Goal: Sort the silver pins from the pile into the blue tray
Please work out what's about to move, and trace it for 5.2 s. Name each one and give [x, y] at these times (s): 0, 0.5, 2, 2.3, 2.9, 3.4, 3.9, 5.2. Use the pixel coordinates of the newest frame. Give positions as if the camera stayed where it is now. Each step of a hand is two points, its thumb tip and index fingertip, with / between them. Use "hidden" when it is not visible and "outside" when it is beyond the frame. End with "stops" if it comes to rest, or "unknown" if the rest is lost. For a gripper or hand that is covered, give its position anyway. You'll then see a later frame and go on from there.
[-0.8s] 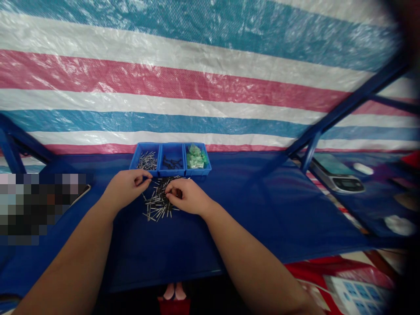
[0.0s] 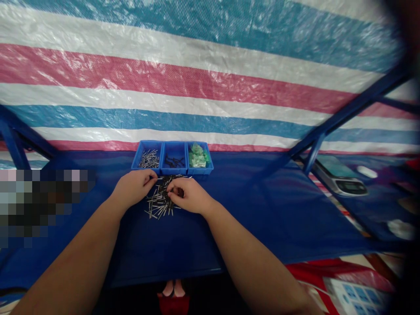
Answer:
silver pin: [158, 179] [148, 163] hidden hidden hidden hidden hidden hidden
silver pin: hidden hidden [144, 199] [144, 199] [145, 197] [145, 172] [147, 161] hidden
left hand: [155, 179]/[155, 181] [147, 164]/[141, 167] [141, 161]/[139, 165] [142, 168]/[138, 170] [146, 193]/[143, 196] [142, 164]/[141, 167] [146, 162]/[146, 160] [166, 195]/[167, 197]
right hand: [171, 195]/[168, 194] [171, 195]/[168, 195] [172, 193]/[169, 193] [172, 194]/[169, 194] [171, 195]/[169, 194] [171, 195]/[168, 195] [172, 195]/[168, 194] [178, 199]/[177, 200]

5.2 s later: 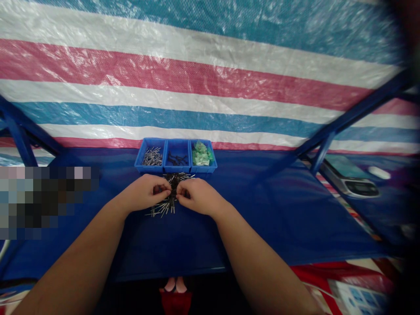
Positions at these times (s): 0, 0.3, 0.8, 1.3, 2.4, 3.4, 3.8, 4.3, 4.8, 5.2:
silver pin: [176, 193] [174, 188] [157, 164] hidden hidden hidden hidden hidden hidden hidden
silver pin: hidden hidden hidden hidden hidden hidden [168, 200] [171, 183] [148, 161] hidden
left hand: [169, 193]/[170, 195] [171, 192]/[172, 193] [156, 167]/[155, 167] [156, 168]/[150, 175] [161, 178]/[158, 182] [163, 180]/[161, 183] [163, 180]/[161, 182] [170, 185]/[169, 187] [148, 163]/[142, 168] [160, 171]/[153, 176]
right hand: [181, 197]/[180, 198] [180, 186]/[177, 186] [181, 186]/[177, 180] [183, 187]/[180, 187] [175, 202]/[173, 201] [174, 202]/[170, 202] [172, 199]/[170, 201] [174, 186]/[172, 184] [176, 198]/[174, 196] [177, 200]/[175, 201]

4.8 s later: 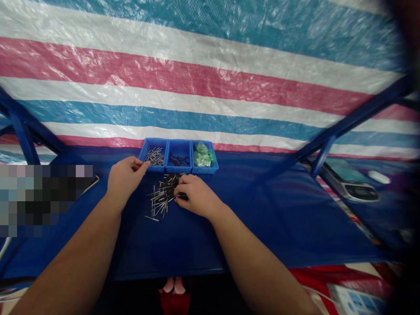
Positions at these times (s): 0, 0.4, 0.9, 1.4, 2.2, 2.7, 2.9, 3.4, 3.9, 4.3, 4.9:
silver pin: hidden [172, 203] [174, 185] [150, 160] hidden hidden hidden hidden hidden hidden hidden
silver pin: hidden hidden [179, 199] [182, 200] [177, 186] [148, 161] hidden hidden hidden hidden hidden
left hand: [150, 163]/[144, 168] [161, 171]/[155, 176] [171, 186]/[169, 189] [148, 161]/[141, 170] [172, 184]/[172, 186] [147, 163]/[143, 164] [150, 166]/[148, 166] [174, 189]/[173, 189] [175, 191]/[174, 191] [175, 191]/[172, 191] [175, 192]/[176, 188]
right hand: [177, 199]/[175, 197] [178, 200]/[176, 201] [180, 187]/[177, 186] [187, 206]/[189, 202] [184, 190]/[185, 189] [189, 196]/[186, 193] [189, 194]/[187, 194] [187, 190]/[185, 190] [185, 189]/[181, 190] [184, 191]/[181, 192] [186, 186]/[182, 185]

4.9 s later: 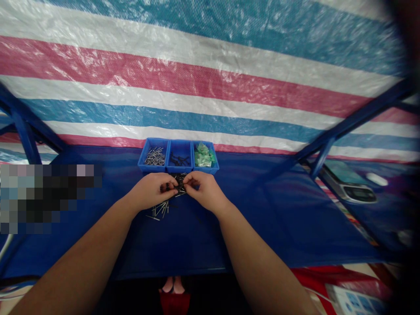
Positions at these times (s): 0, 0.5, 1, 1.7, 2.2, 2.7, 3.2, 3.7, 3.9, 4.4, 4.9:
black pin: [182, 183] [185, 177] [191, 150] hidden hidden hidden hidden hidden hidden hidden hidden
black pin: hidden hidden hidden hidden [187, 203] [185, 202] [182, 170] hidden hidden hidden hidden
left hand: [177, 192]/[177, 188] [174, 192]/[172, 192] [172, 191]/[170, 192] [169, 190]/[168, 191] [170, 192]/[169, 193] [169, 194]/[170, 193] [169, 197]/[170, 194] [170, 195]/[171, 194] stops
right hand: [187, 186]/[184, 185] [189, 182]/[186, 180] [195, 153]/[190, 149] [186, 167]/[183, 163] [191, 203]/[187, 204] [190, 203]/[188, 206] [186, 177]/[182, 174] [187, 196]/[183, 195] [187, 194]/[183, 194] [184, 192]/[183, 192] [187, 186]/[186, 187]

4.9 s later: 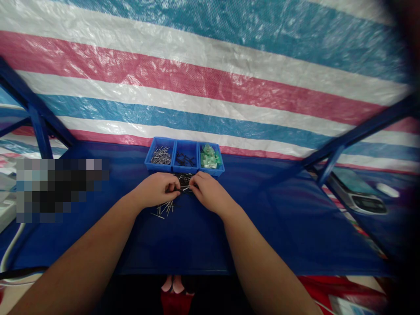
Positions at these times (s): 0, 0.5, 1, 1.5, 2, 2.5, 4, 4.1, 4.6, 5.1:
silver pin: [186, 188] [184, 182] [183, 177] [163, 159] hidden hidden hidden hidden hidden hidden
silver pin: hidden hidden hidden hidden hidden hidden hidden [189, 184] [189, 173] [184, 183]
left hand: [177, 193]/[178, 192] [179, 184]/[178, 183] [177, 179]/[177, 180] [162, 160]/[157, 165] [180, 184]/[180, 184] [177, 182]/[177, 183] [174, 183]/[172, 184] [174, 183]/[172, 185] [173, 183]/[172, 183] [179, 186]/[179, 186]
right hand: [192, 186]/[191, 188] [191, 181]/[189, 183] [190, 179]/[188, 178] [191, 178]/[190, 177] [189, 179]/[187, 179] [188, 179]/[189, 178] [192, 185]/[189, 185] [193, 185]/[189, 185] [192, 177]/[192, 175] [187, 180]/[193, 178]

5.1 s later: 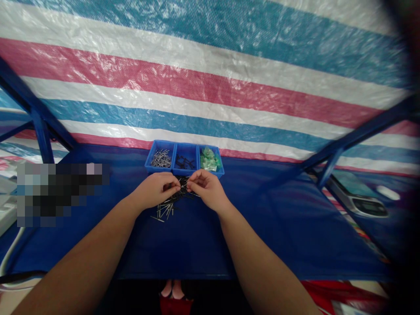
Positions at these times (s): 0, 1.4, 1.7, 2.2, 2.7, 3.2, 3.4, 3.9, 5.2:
black pin: hidden [186, 182] [190, 171] [192, 163] hidden hidden hidden hidden hidden
black pin: hidden hidden hidden hidden hidden [182, 190] [183, 184] [190, 173] hidden
left hand: [179, 189]/[179, 189] [175, 190]/[176, 188] [175, 190]/[176, 187] [175, 190]/[177, 187] [175, 192]/[177, 188] [173, 190]/[177, 189] stops
right hand: [187, 183]/[192, 181] [190, 184]/[187, 183] [194, 175]/[192, 171] [196, 164]/[196, 163] [186, 187]/[183, 185] [188, 191]/[183, 192] [188, 187]/[185, 187] [191, 173]/[192, 172] [187, 186]/[185, 186]

